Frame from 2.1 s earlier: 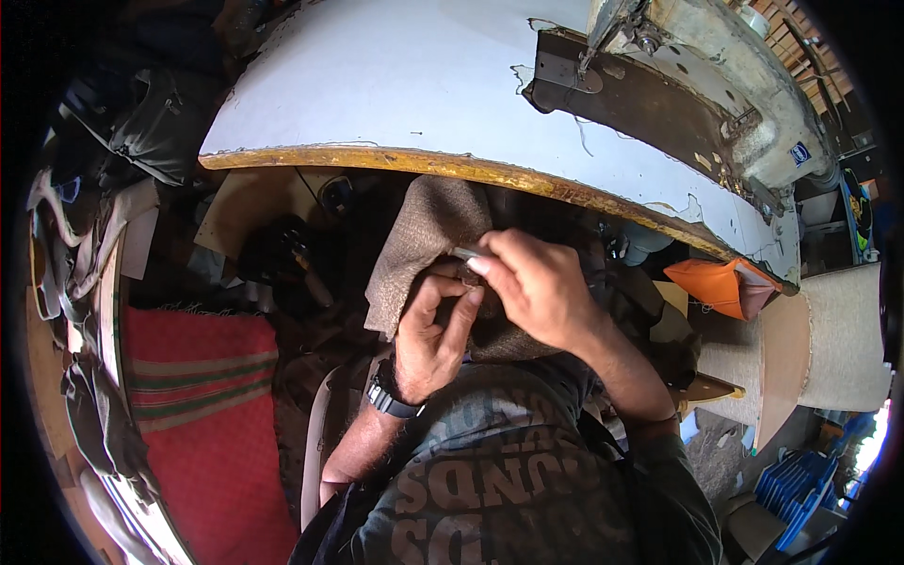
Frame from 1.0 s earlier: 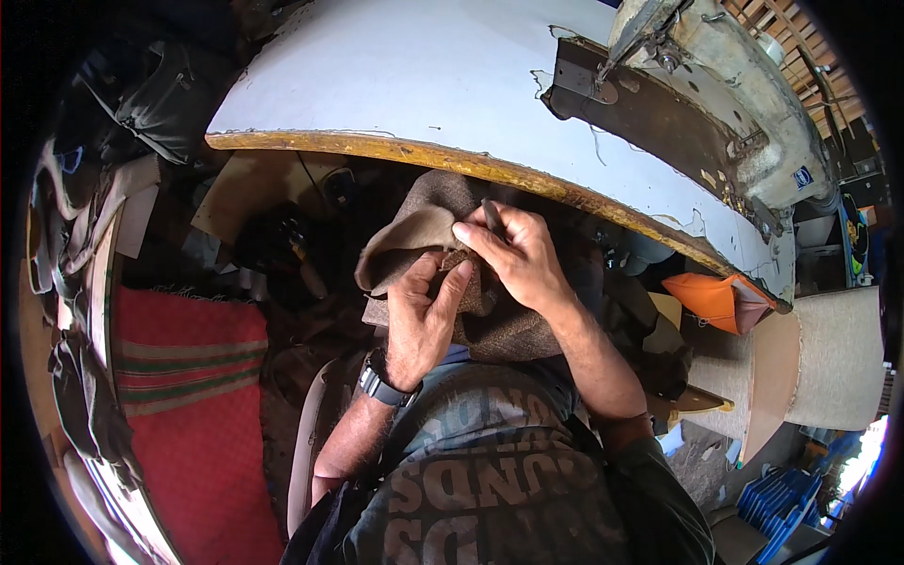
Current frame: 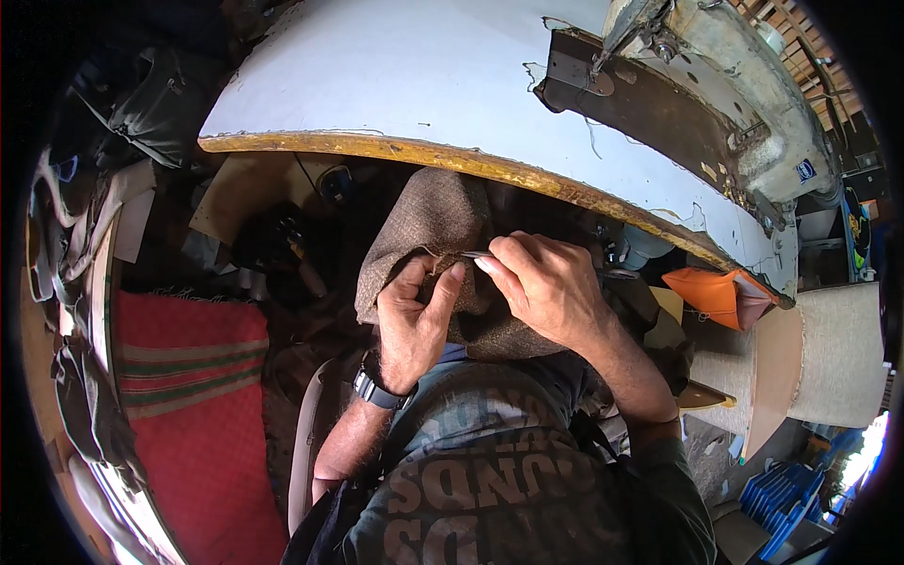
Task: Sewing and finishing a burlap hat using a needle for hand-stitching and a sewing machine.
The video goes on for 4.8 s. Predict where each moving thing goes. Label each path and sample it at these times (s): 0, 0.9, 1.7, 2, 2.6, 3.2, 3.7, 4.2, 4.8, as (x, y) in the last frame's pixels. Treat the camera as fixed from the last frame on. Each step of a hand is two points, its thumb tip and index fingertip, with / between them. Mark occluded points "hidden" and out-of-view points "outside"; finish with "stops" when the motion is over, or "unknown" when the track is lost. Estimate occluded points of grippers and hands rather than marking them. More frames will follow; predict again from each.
black-handled metal scissors: (479, 256) (486, 225) (518, 202) (523, 199) (509, 212) (493, 245) (474, 264) (472, 263) (465, 269)
left hand: (459, 268)/(459, 267) (467, 281)/(464, 274) (492, 310)/(500, 286) (495, 308)/(501, 288) (479, 276)/(463, 297) (450, 271)/(456, 270) (450, 275)/(457, 270) (456, 278)/(457, 286) (465, 288)/(461, 294)
right hand: (486, 264)/(501, 254) (482, 240)/(486, 233) (489, 206)/(491, 207) (495, 204)/(491, 205) (475, 220)/(479, 220) (488, 253)/(498, 245) (477, 272)/(485, 257) (474, 274)/(479, 250) (473, 274)/(468, 247)

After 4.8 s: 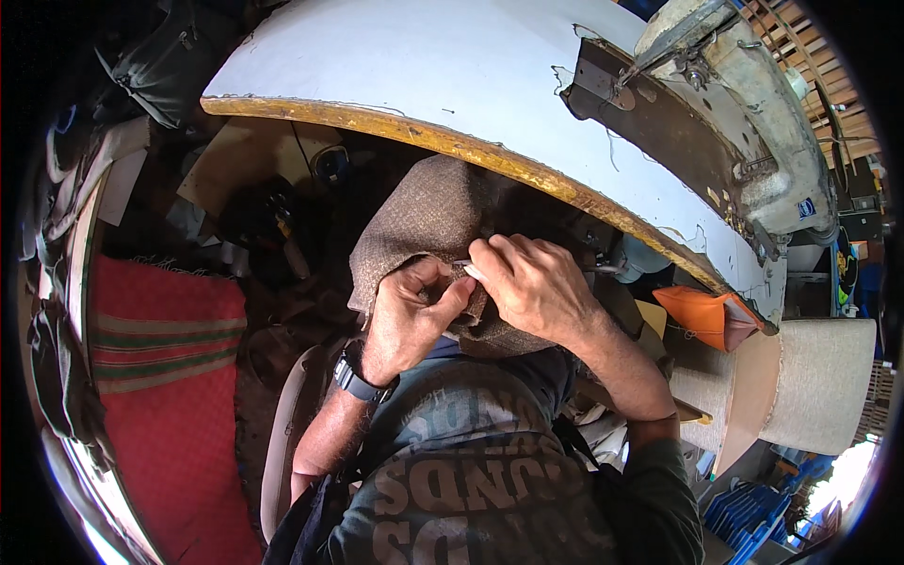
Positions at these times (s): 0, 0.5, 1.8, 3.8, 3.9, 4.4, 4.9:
brown burlap fabric piece: (435, 233) (430, 236) (443, 240) (430, 251) (430, 250) (431, 252) (444, 250)
black-handled metal scissors: (466, 264) (472, 264) (519, 265) (677, 187) stops
left hand: (467, 284)/(463, 290) (466, 288)/(463, 287) (464, 259)/(463, 230) (378, 233)/(421, 212) (374, 231)/(413, 208) (366, 238)/(381, 211) (390, 227)/(414, 210)
right hand: (477, 270)/(476, 243) (474, 271)/(487, 264) (492, 212)/(494, 214) (477, 345)/(475, 339) (478, 344)/(476, 339) (503, 331)/(505, 330) (483, 339)/(481, 331)

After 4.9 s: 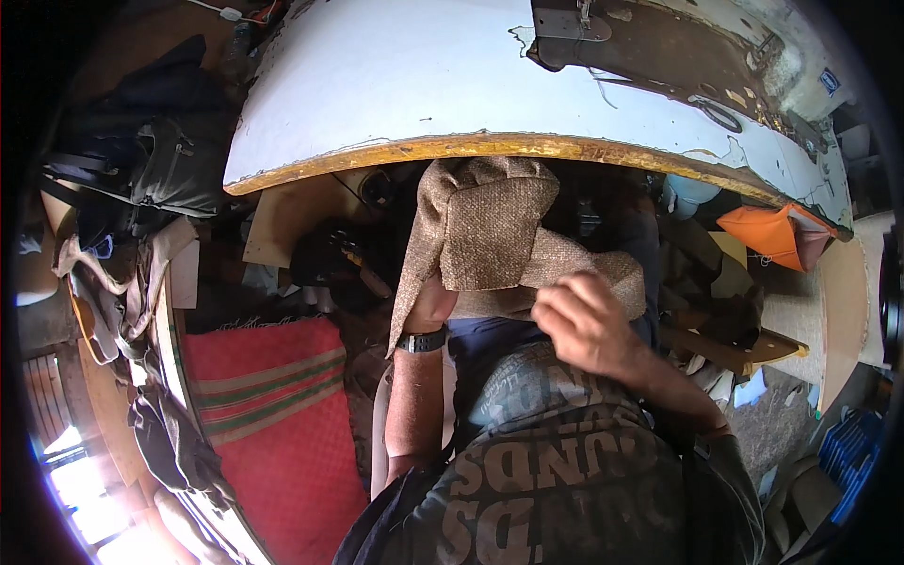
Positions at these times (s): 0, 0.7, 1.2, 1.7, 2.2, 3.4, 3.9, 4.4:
brown burlap fabric piece: (490, 240) (501, 243) (507, 237) (510, 237) (507, 237) (476, 242) (481, 250) (477, 250)
left hand: (430, 236)/(451, 212) (448, 250)/(440, 224) (476, 271)/(481, 252) (465, 267)/(475, 251) (476, 260)/(471, 247) (391, 251)/(403, 228) (411, 265)/(433, 239) (411, 271)/(428, 239)
right hand: (545, 317)/(540, 310) (508, 277)/(500, 289) (533, 264)/(519, 268) (535, 272)/(523, 280) (542, 263)/(525, 287) (582, 258)/(582, 246) (567, 323)/(574, 318) (559, 321)/(559, 307)

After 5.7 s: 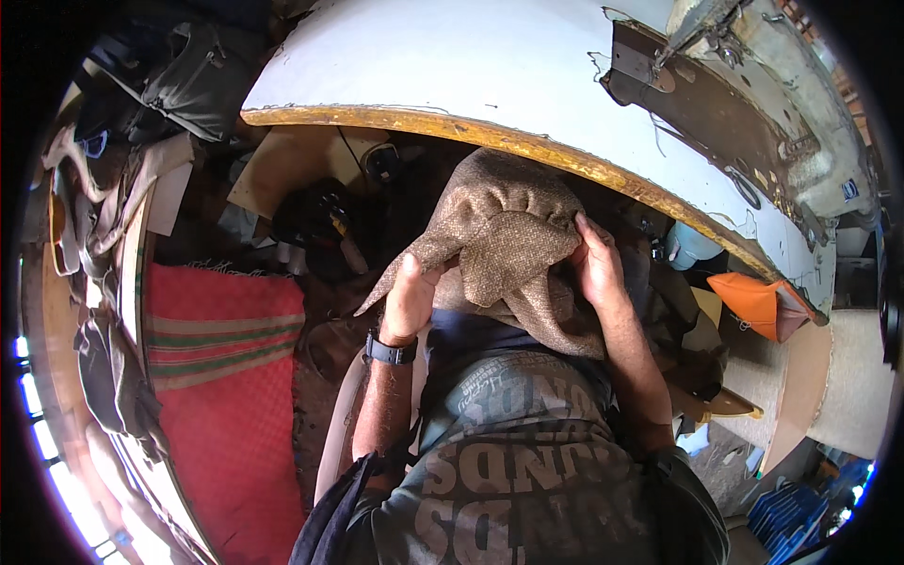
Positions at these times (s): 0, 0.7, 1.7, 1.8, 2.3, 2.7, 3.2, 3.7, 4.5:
brown burlap fabric piece: (506, 243) (493, 229) (482, 236) (482, 236) (485, 234) stops
left hand: (397, 253)/(446, 228) (425, 238)/(449, 227) (482, 262)/(501, 263) (481, 260)/(503, 263) (492, 273)/(504, 265) (496, 264)/(498, 282) (482, 261)/(501, 259) (464, 260)/(488, 253) (524, 279)/(534, 254)
right hand: (580, 217)/(562, 213) (491, 294)/(502, 252) (518, 298)/(505, 291) (520, 298)/(506, 292) (529, 303)/(514, 294) (515, 302)/(513, 287) (516, 290)/(506, 265) (527, 288)/(512, 271) (539, 292)/(531, 258)

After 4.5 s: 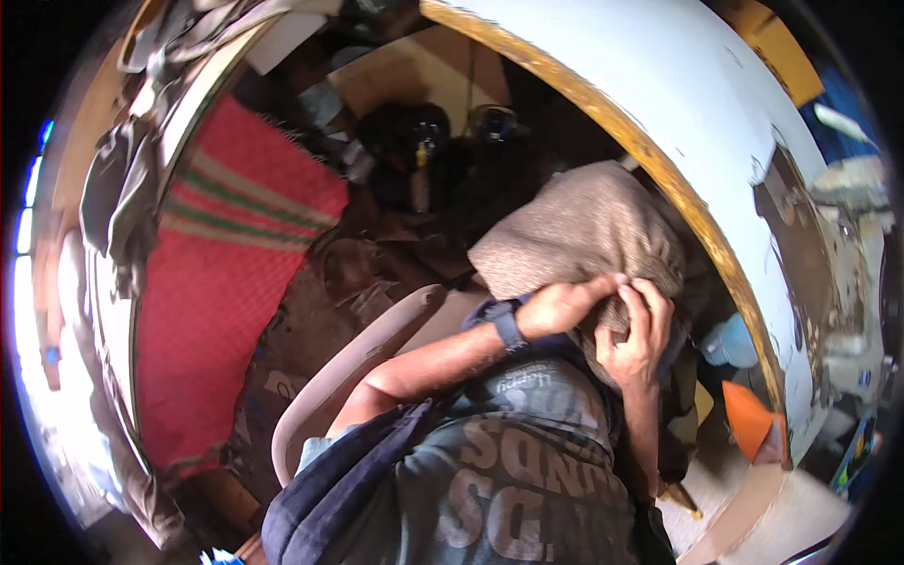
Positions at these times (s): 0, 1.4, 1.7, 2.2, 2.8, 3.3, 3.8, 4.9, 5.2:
brown burlap fabric piece: (593, 240) (566, 240) (566, 240) (562, 240) (594, 257) (594, 263) (598, 259) (624, 278) (626, 278)
left hand: (601, 299)/(615, 281) (533, 298)/(542, 313) (532, 293)/(532, 316) (525, 295)/(521, 316) (495, 279)/(499, 291) (474, 282)/(485, 281) (537, 301)/(540, 282) (602, 251)/(628, 241) (587, 250)/(624, 237)
right hand: (611, 317)/(626, 285) (622, 312)/(613, 287) (626, 316)/(615, 287) (625, 312)/(611, 286) (634, 324)/(635, 315) (615, 342)/(649, 323) (607, 321)/(617, 302) (663, 268)/(659, 257) (641, 281)/(650, 267)

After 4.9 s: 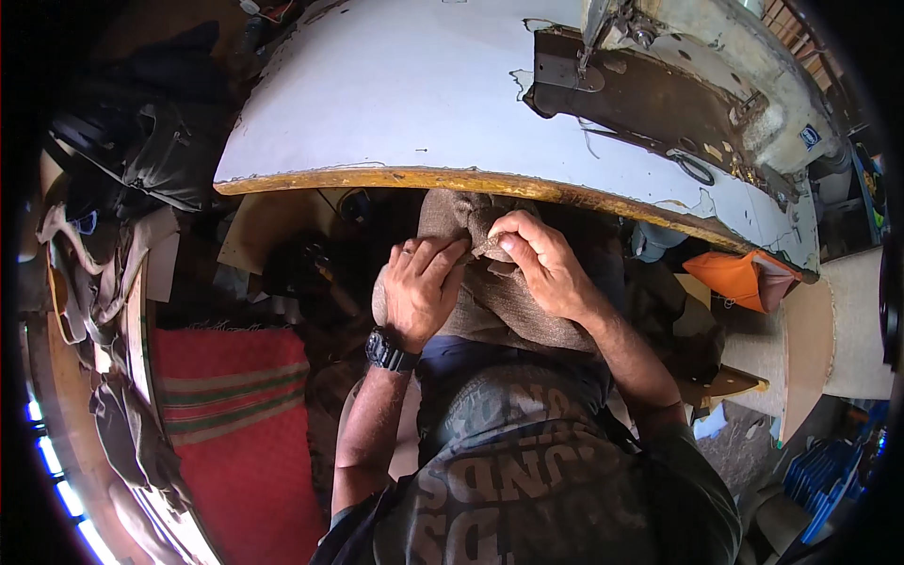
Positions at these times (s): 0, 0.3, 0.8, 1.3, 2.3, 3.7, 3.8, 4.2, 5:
brown burlap fabric piece: (480, 275) (475, 277) (447, 286) (466, 295) (473, 287) hidden outside (362, 66) (336, 75)
left hand: (454, 266)/(463, 243) (437, 277)/(451, 246) (388, 287)/(425, 258) (441, 278)/(445, 248) (429, 283)/(440, 262) unknown
right hand: (503, 243)/(493, 237) (482, 273)/(481, 256) (497, 285)/(489, 277) (542, 362)/(545, 348) (465, 281)/(462, 281) unknown

